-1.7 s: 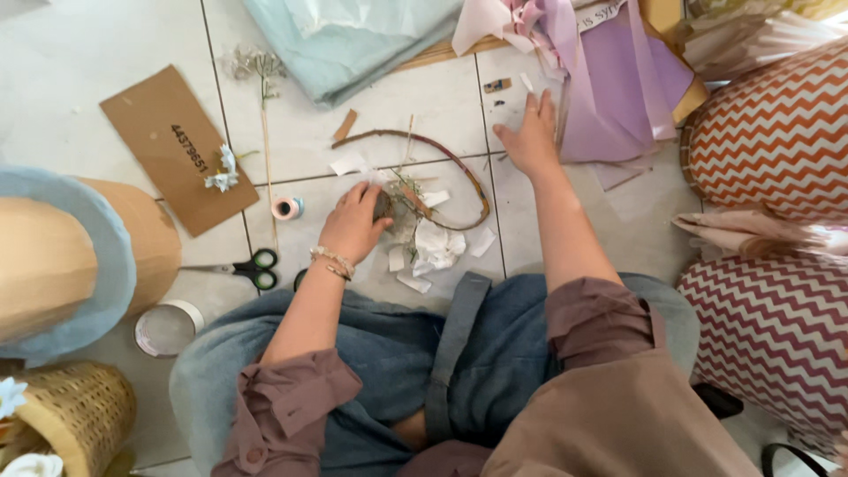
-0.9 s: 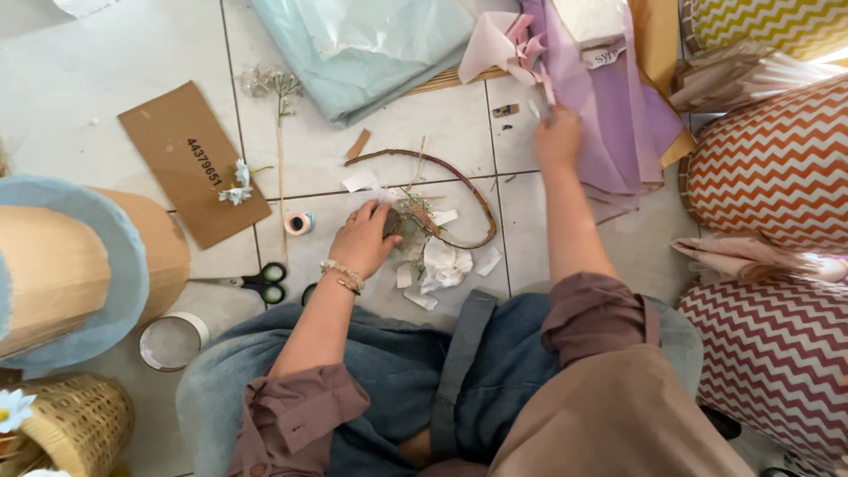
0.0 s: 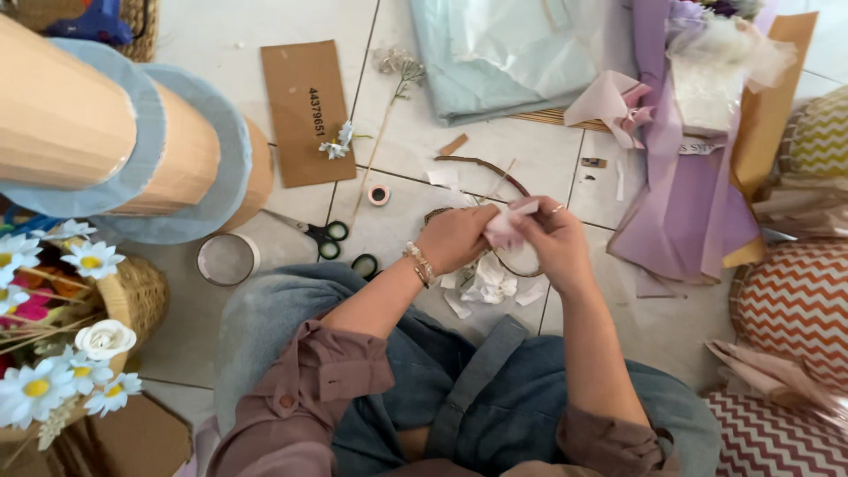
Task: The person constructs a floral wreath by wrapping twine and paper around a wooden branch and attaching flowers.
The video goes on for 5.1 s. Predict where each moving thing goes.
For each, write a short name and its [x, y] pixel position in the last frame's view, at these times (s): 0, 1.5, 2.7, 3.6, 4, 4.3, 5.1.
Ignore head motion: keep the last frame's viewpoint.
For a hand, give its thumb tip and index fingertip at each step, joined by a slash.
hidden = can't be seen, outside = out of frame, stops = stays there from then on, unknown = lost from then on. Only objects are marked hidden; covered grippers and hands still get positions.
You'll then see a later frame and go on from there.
pink paper scrap: [507, 225] [508, 262] [518, 268] stops
small blue daisy sprig: [338, 142] [338, 142] [338, 142] [391, 151] [412, 319] [407, 347] [393, 419]
dried flower stem: [384, 126] [384, 126] [393, 122] [263, 135] stops
left hand: [492, 240]/[498, 219] [350, 193]/[337, 186] [365, 189]/[363, 192] [391, 172]/[384, 174] [409, 338]/[400, 339] [384, 398]/[375, 387] [398, 465]/[390, 448]
right hand: [516, 223]/[521, 201] [505, 242]/[516, 219] [494, 252]/[503, 228] [479, 261]/[485, 225] [434, 338]/[422, 304] [430, 360]/[427, 318] [418, 399]/[431, 396]

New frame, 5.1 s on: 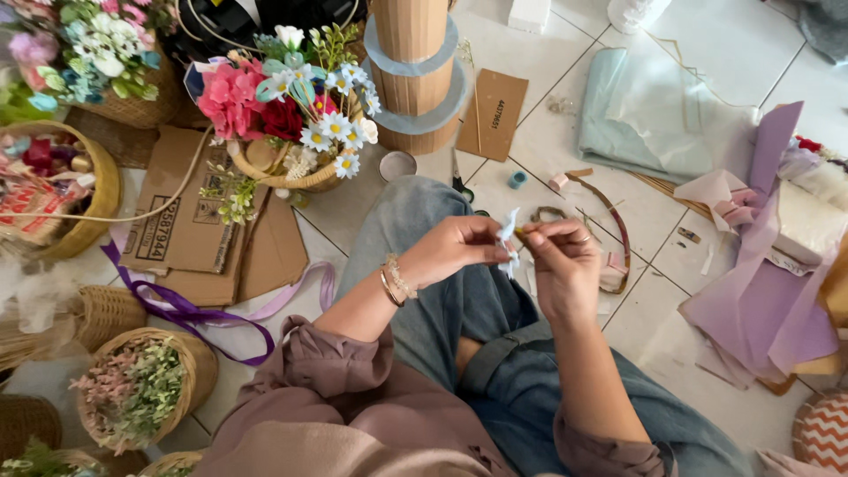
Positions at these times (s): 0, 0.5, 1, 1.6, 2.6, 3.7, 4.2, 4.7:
small blue daisy sprig: [510, 241] [492, 236] [383, 163] hidden hidden hidden hidden hidden
single pale blue daisy: hidden hidden hidden hidden [276, 179] [276, 179] [297, 169] [279, 133]
left hand: [510, 254]/[509, 242] [490, 235]/[491, 223] [383, 160]/[381, 160] [338, 142]/[335, 129] [339, 174]/[349, 156] [335, 192]/[324, 190] [312, 172]/[317, 163] [293, 142]/[301, 132]
right hand: [533, 235]/[544, 234] [504, 243]/[514, 230] [679, 221]/[679, 218] [683, 226]/[680, 218] [675, 231]/[670, 223] [683, 234]/[679, 226] [689, 238]/[685, 228] [695, 243]/[691, 233]

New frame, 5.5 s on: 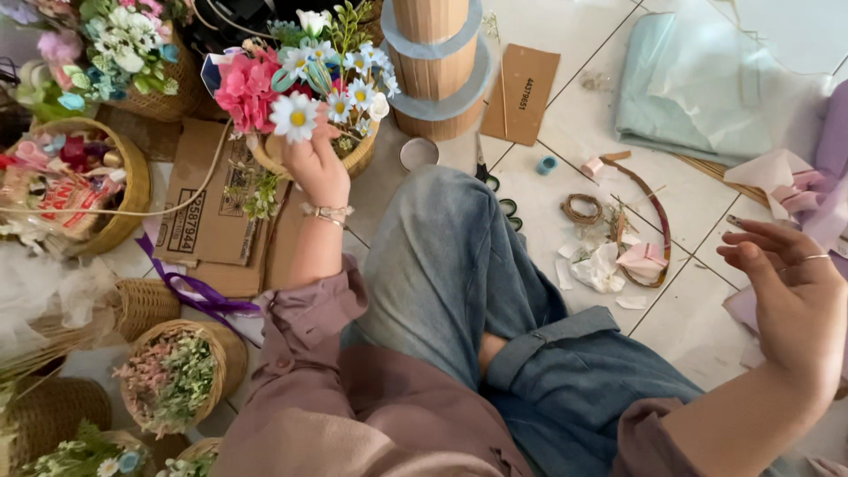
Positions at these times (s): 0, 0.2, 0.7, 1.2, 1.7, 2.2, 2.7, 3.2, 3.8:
single pale blue daisy: [295, 117] [297, 112] [339, 107] hidden hidden hidden hidden hidden hidden
left hand: [311, 123]/[332, 126] [302, 119]/[301, 96] [347, 116]/[336, 95] [347, 149]/[332, 142] [352, 104]/[336, 82] [393, 91]/[351, 44] [305, 68]/[299, 29] [318, 59]/[311, 59] [327, 66]/[316, 56]
right hand: [745, 242]/[745, 228] [743, 243]/[747, 227] [732, 248]/[737, 228] [732, 249]/[735, 228] [721, 251]/[721, 232] [734, 253]/[731, 231] [742, 258]/[743, 232] [748, 261]/[753, 236] [737, 263]/[742, 237]

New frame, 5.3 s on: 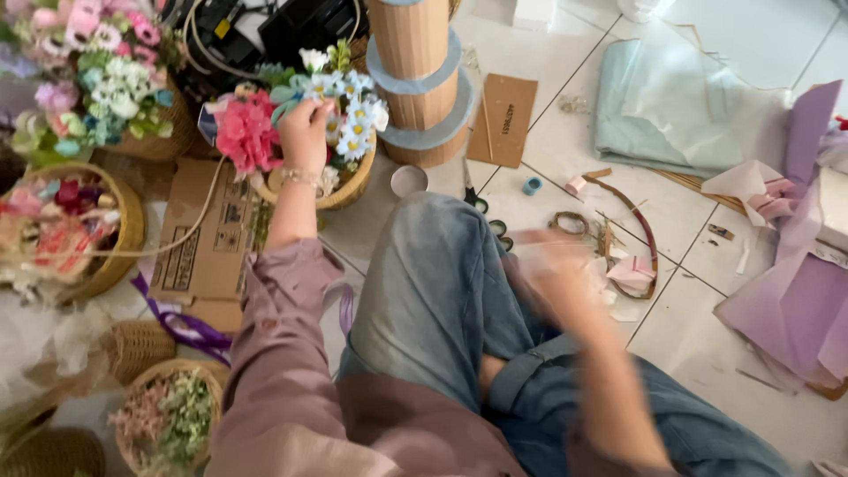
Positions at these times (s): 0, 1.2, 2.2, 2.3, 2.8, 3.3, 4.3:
left hand: [336, 102]/[335, 105] [368, 123]/[357, 122] [353, 102]/[343, 78] [356, 104]/[343, 91] [379, 149]/[374, 119] [362, 133]/[381, 98] [367, 138]/[371, 132]
right hand: [530, 272]/[526, 240] [353, 236]/[351, 182] [354, 226]/[351, 184] [355, 228]/[352, 186] [358, 228]/[354, 192] [365, 235]/[362, 202] [661, 316]/[665, 308]

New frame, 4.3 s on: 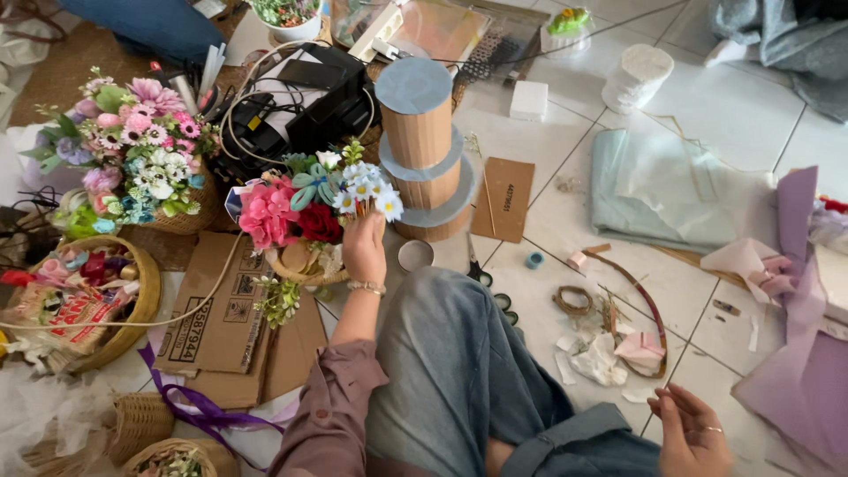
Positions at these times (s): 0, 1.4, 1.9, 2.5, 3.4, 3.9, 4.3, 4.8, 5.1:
single pale blue daisy: hidden hidden hidden hidden [395, 218] [371, 229] [269, 213] [288, 212] [318, 224]
left hand: [376, 221]/[380, 216] [350, 272]/[345, 269] [351, 249]/[343, 243] [364, 259]/[360, 264] [402, 252]/[393, 228] [388, 257]/[375, 242] [294, 234]/[286, 233] [302, 230]/[309, 232] [329, 242]/[326, 246]
right hand: [671, 398]/[673, 389] [639, 402]/[640, 389] [631, 403]/[632, 389] [625, 405]/[627, 389] [606, 407]/[607, 388] stops

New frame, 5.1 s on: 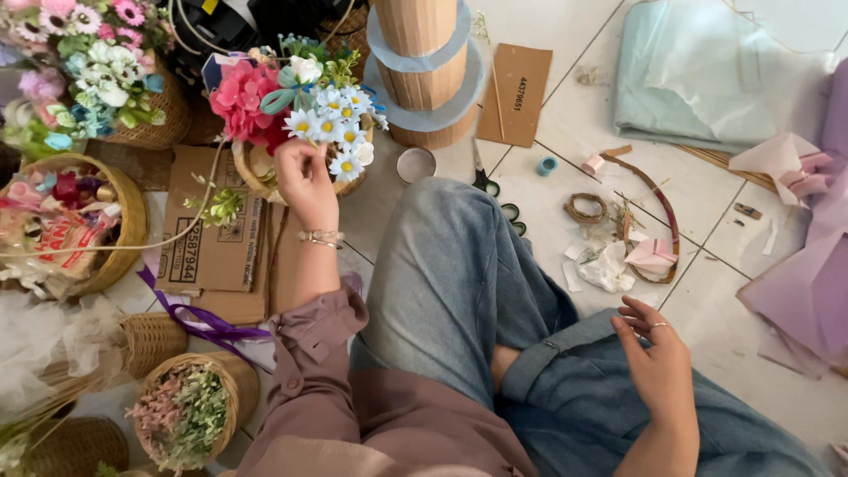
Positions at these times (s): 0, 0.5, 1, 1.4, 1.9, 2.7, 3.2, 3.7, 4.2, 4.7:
single pale blue daisy: [302, 126] [312, 131] [313, 145] hidden hidden hidden hidden hidden [407, 179] [163, 170]
left hand: [317, 148]/[314, 153] [333, 161]/[329, 153] [318, 165]/[308, 157] [332, 161]/[330, 158] [330, 160]/[331, 154] [341, 191]/[338, 184] [340, 211]/[333, 213] [351, 182]/[348, 181] [389, 194]/[386, 186] [165, 201]/[166, 186]

